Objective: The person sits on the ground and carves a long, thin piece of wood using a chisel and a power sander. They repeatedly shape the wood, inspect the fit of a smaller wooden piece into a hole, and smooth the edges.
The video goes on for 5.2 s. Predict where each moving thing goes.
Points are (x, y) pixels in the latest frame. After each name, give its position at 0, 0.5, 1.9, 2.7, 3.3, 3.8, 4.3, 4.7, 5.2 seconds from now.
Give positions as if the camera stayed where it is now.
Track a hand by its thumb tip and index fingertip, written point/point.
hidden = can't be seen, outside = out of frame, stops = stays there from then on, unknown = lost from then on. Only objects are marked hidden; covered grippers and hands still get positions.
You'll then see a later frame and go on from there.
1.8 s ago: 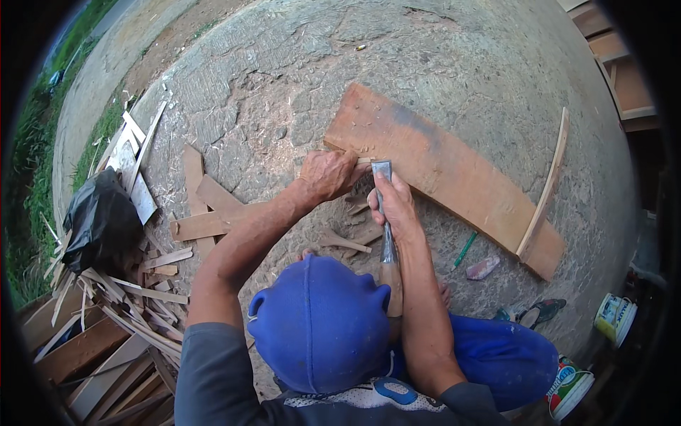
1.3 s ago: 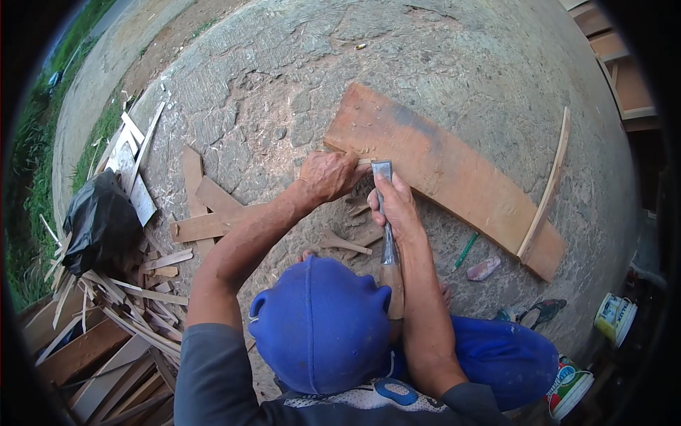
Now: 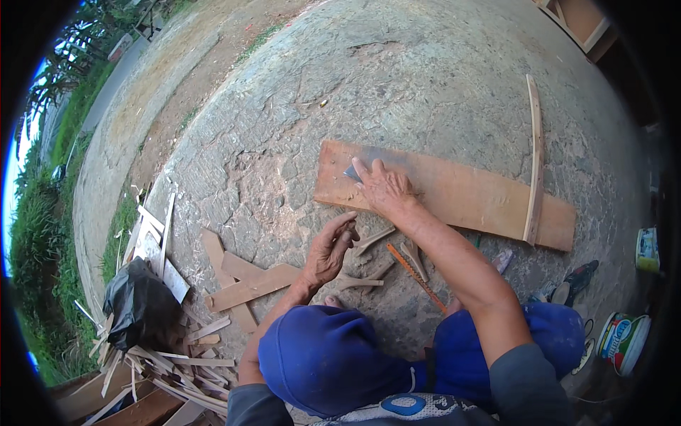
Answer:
wood-handled chisel: (389, 187) (405, 203) (405, 203) (405, 203) (405, 203) (405, 203) (406, 201) (410, 201) (411, 214)
small wooden peg: (349, 225) hidden (424, 185) (407, 198) (369, 188) (357, 176) (351, 218) (354, 214) (351, 209)
long curved wooden strip with holes: (537, 158) (537, 158) (431, 50) (422, 102) (464, 150) (470, 152) stops
left hand: (347, 236)/(352, 219) (285, 198)/(288, 183) (419, 206)/(422, 182) (404, 212)/(404, 198) (373, 196)/(384, 200) (358, 178)/(363, 191) (354, 217)/(352, 225) (357, 211)/(351, 230) (355, 209)/(350, 218)
right hand: (358, 187)/(358, 161) (480, 129)/(480, 122) (417, 80)/(403, 83) (420, 126)/(413, 102) (455, 158)/(468, 136) (436, 189)/(426, 160) (425, 224)/(417, 192) (426, 222)/(422, 198) (416, 234)/(417, 204)

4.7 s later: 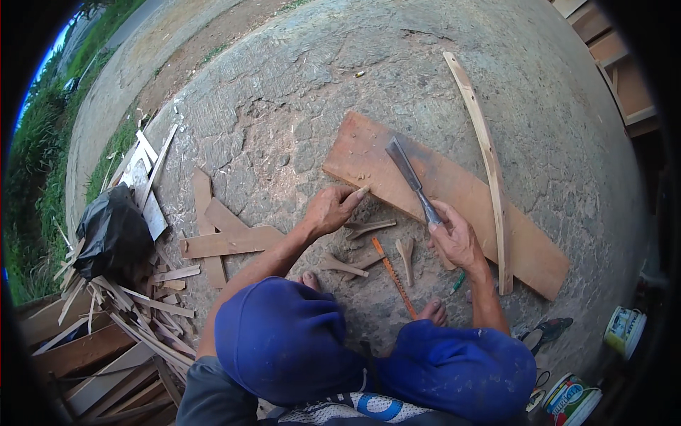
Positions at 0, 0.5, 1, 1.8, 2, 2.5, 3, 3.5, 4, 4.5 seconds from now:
wood-handled chisel: (425, 201) (421, 216) (439, 205) (434, 206) stops
small wooden peg: (360, 194) (358, 188) (339, 186) (351, 173) (382, 185) (386, 177) (394, 186) (403, 226) (428, 235) (407, 211)
teal angle grinder with sanding disc: hidden hidden (516, 342) (496, 341) (498, 346) (554, 281) (460, 203) (463, 196) (483, 189) (489, 210)
left hand: (363, 192)/(350, 209) (363, 189)/(353, 196) (338, 188)/(337, 191) (353, 177)/(353, 178) (382, 194)/(378, 197) (397, 188)/(391, 195) (394, 194)/(391, 171) (418, 238)/(420, 215) (436, 260)/(433, 207) (417, 230)/(418, 209)
right hand: (431, 227)/(433, 201) (417, 235)/(426, 205) (420, 220)/(431, 205) (471, 342)/(495, 354) (475, 347)/(493, 354) (554, 311)/(530, 276) (443, 227)/(440, 190) (467, 216)/(437, 186) (458, 194)/(470, 172) (505, 199)/(476, 190)

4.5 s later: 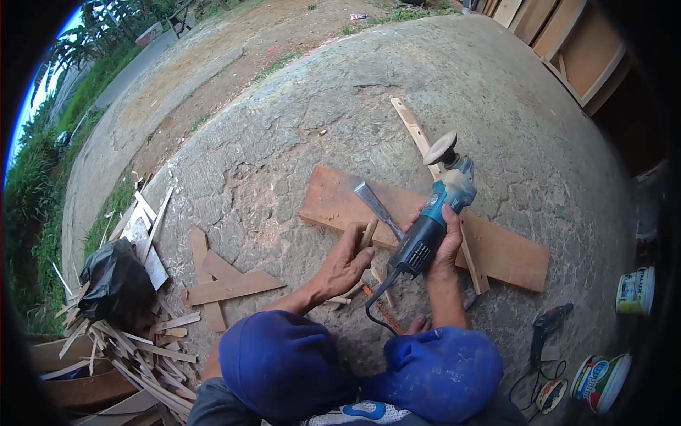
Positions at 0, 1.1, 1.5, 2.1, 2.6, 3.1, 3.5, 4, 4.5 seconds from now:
small wooden peg: (368, 234) (371, 221) (378, 221) (392, 220) (402, 219) (393, 213) (393, 200) (391, 205) (390, 205)
teal angle grinder with sanding disc: (434, 216) (414, 219) (382, 222) (352, 220) (320, 231) (321, 230) stops
left hand: (378, 247)/(378, 232) (374, 224)/(385, 222) (376, 229)/(386, 229) (363, 237)/(360, 232) (335, 253)/(322, 241) (329, 259)/(308, 239) stops
right hand: (449, 205)/(425, 206) (420, 214)/(401, 216) (379, 224)/(377, 208) (365, 241)/(356, 234) (410, 230)/(406, 223) (397, 221)/(397, 213) (399, 205)/(397, 193) (392, 213)/(394, 201) (389, 211)/(390, 198)

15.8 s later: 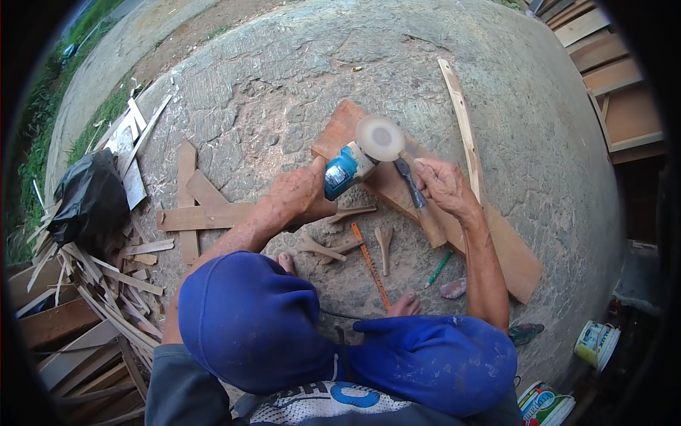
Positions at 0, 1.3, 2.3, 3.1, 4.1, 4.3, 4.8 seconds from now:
right hand: (415, 164)/(414, 178) (413, 166)/(413, 169) (419, 167)/(415, 175) (415, 163)/(411, 166) (413, 171)/(418, 161) (412, 171)/(417, 160) (410, 175)/(412, 163)

